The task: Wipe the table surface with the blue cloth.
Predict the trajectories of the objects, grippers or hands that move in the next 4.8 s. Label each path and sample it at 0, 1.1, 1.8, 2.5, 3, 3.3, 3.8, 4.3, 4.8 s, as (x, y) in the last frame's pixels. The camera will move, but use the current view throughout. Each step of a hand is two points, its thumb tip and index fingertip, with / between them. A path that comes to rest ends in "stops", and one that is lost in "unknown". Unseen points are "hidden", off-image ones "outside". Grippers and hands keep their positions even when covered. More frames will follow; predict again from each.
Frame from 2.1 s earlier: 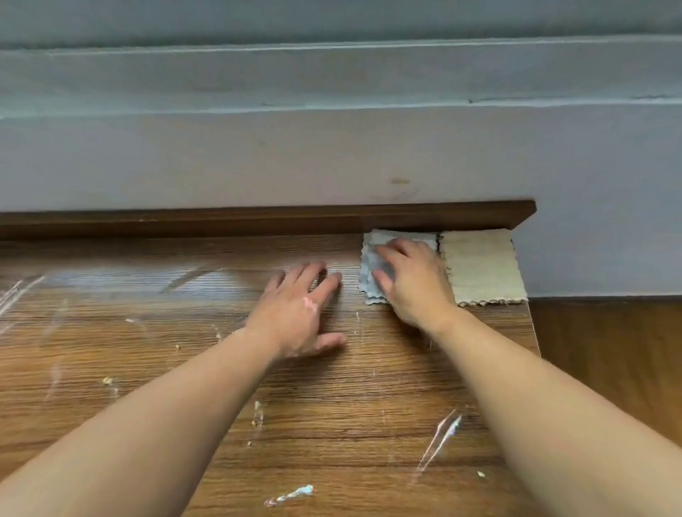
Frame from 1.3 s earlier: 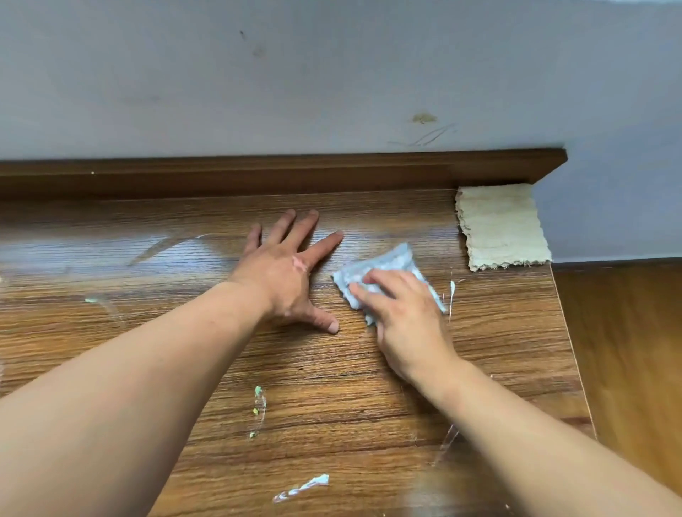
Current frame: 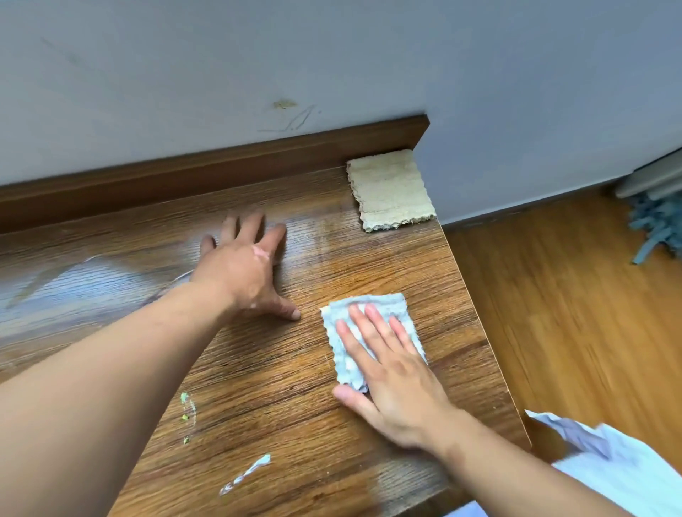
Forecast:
blue striped cloth: (370, 339) (379, 411) (379, 405) (390, 373) (405, 392) (465, 341) (395, 472) (367, 447) (319, 403)
left hand: (304, 318)/(285, 224) (313, 337)/(306, 227) (316, 357)/(317, 255) (316, 355)/(315, 254) (317, 354)/(315, 255) (341, 331)/(314, 265) (333, 384)/(334, 337) outside outside
right hand: (343, 381)/(348, 317) (328, 476)/(352, 386) (383, 422)/(365, 393) (343, 405)/(373, 342) (376, 420)/(388, 353) (420, 358)/(442, 308) (324, 507)/(371, 442) (314, 456)/(365, 403) (245, 433)/(302, 362)

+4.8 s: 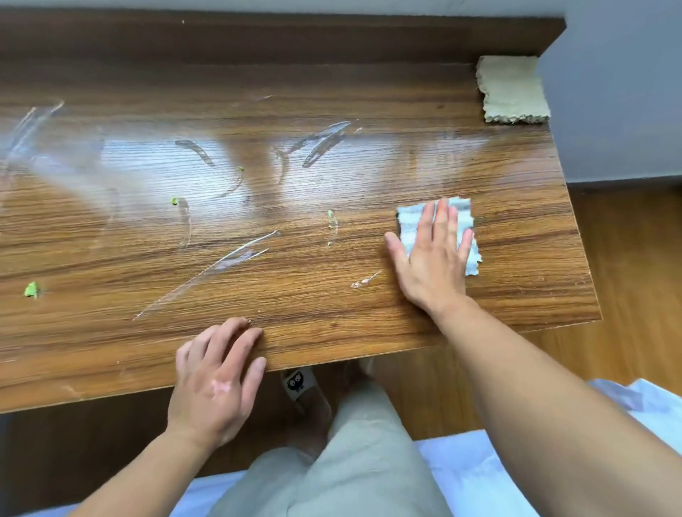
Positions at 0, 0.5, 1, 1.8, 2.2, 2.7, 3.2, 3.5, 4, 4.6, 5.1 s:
blue striped cloth: (438, 237) (451, 259) (238, 330) (369, 176) (320, 321) (359, 234) (375, 255) (360, 250) (367, 260) (388, 245) (424, 172)
left hand: (257, 361)/(251, 338) (210, 367)/(198, 336) (173, 381)/(156, 346) (268, 310)/(266, 278) (245, 298)/(256, 281) (320, 224)/(310, 211) (333, 200)/(337, 205) (322, 168)/(319, 182) (340, 263)/(334, 243) (336, 190)/(337, 199) (348, 178)/(350, 183)
right hand: (379, 245)/(420, 212) (413, 262)/(444, 232) (218, 383)/(217, 324) (332, 197)/(353, 159) (301, 356)/(285, 321) (388, 215)/(366, 194) (380, 245)/(377, 217) (392, 280)/(408, 268) (395, 281)/(403, 257) (454, 201)/(452, 209) (483, 213)/(489, 222)

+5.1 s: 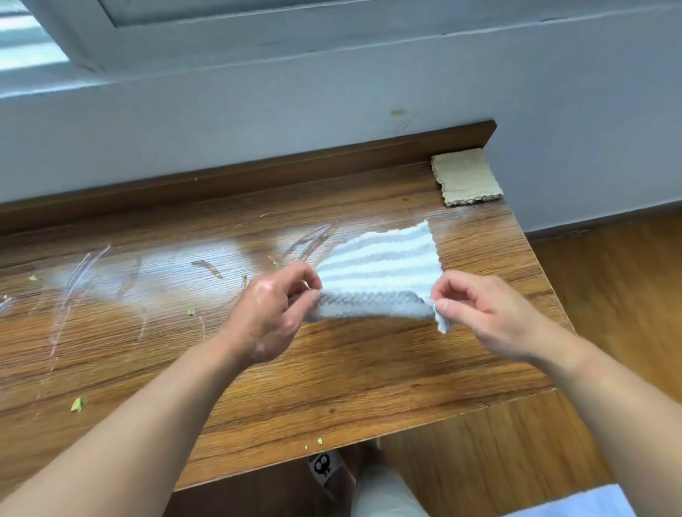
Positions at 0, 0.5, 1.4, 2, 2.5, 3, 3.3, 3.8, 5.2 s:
blue striped cloth: (377, 277) (371, 336) (327, 197) (282, 213) (265, 229) (266, 280) (269, 261) (276, 351) (217, 393)
left hand: (317, 290)/(318, 295) (342, 324)/(333, 295) (325, 222)/(321, 192) (287, 238)/(274, 207) (268, 252)/(255, 221) (269, 295)/(263, 265) (265, 255)/(260, 226) (275, 360)/(270, 320) (217, 394)/(208, 353)
right hand: (434, 303)/(439, 312) (404, 324)/(402, 302) (322, 214)/(331, 188) (287, 236)/(290, 205) (267, 252)/(265, 221) (279, 302)/(283, 273) (272, 255)/(275, 227) (284, 362)/(287, 321) (225, 393)/(231, 344)

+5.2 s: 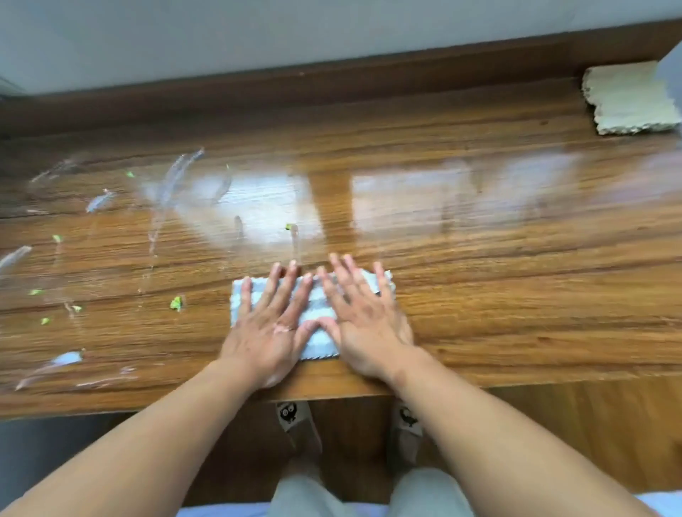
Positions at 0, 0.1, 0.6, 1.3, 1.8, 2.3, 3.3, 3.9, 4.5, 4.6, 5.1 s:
blue striped cloth: (313, 312) (328, 292) (357, 285) (287, 136) (275, 168) (267, 241) (240, 320) (243, 225) (203, 204) (205, 195) (165, 186)
left hand: (314, 313)/(306, 270) (327, 297)/(319, 253) (346, 346)/(351, 295) (286, 190)/(283, 147) (271, 215)/(271, 173) (255, 280)/(265, 234) (227, 401)/(234, 335) (213, 219)/(230, 202) (184, 178)/(184, 176) (182, 170)/(191, 162) (90, 144)/(106, 138)
right hand: (321, 314)/(327, 266) (337, 296)/(344, 251) (349, 296)/(381, 263) (275, 171)/(296, 139) (266, 197)/(290, 163) (254, 264)/(282, 225) (224, 367)/(247, 315) (206, 237)/(245, 211) (224, 182)/(229, 165) (213, 185)/(224, 154) (116, 242)/(141, 196)

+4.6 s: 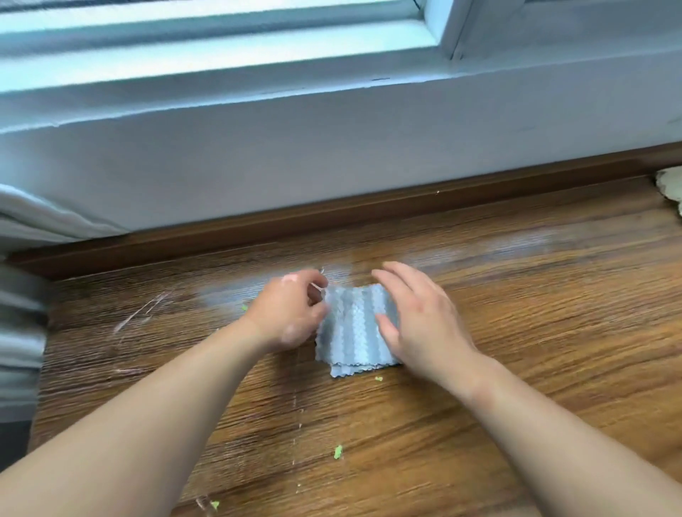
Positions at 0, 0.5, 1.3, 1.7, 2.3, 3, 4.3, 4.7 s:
blue striped cloth: (360, 328) (299, 318) (249, 284) (242, 295) (138, 317) (123, 332) (371, 360) (406, 345)
left hand: (328, 302)/(329, 289) (191, 274)/(203, 262) (109, 310)/(112, 282) (123, 332)/(107, 285) (81, 371)/(56, 323) (34, 454)/(32, 379) (167, 329)/(128, 302) (210, 351)/(188, 308)
right hand: (374, 318)/(374, 280) (258, 400)/(266, 331) (193, 344)/(219, 278) (194, 338)/(221, 276) (101, 395)/(117, 323) (92, 382)/(97, 321) (318, 421)/(341, 353) (367, 378)/(382, 320)

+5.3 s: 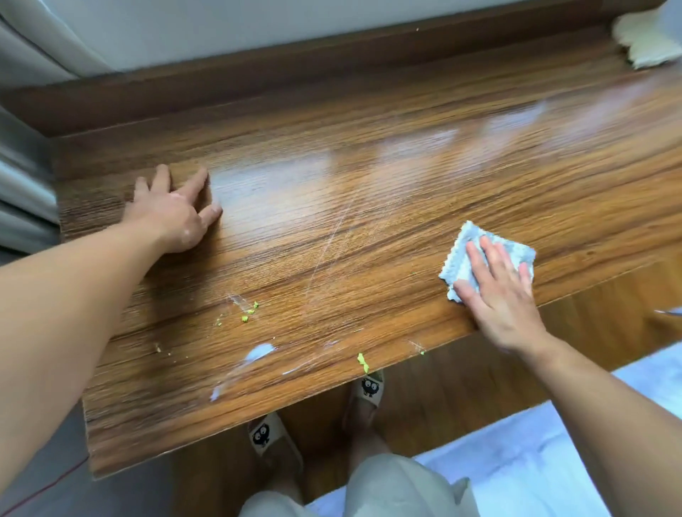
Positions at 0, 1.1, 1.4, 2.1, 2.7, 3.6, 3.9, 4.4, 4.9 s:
blue striped cloth: (488, 264) (182, 381) (320, 344) (169, 351) (139, 358) (181, 409) (80, 284) (153, 344) (155, 348)
left hand: (219, 206)/(202, 170) (145, 245)/(159, 211) (147, 246)/(162, 210) (93, 272)/(91, 237) (73, 340)/(69, 308) (155, 382)/(143, 364) (52, 316)/(39, 310) (94, 349)/(68, 299) (78, 295)/(71, 261)
right hand: (447, 286)/(464, 250) (124, 461)/(162, 363) (288, 380)/(318, 315) (118, 409)/(147, 332) (110, 431)/(104, 362) (176, 362)/(168, 344) (136, 287)/(122, 278) (129, 381)/(123, 327) (142, 403)/(120, 352)

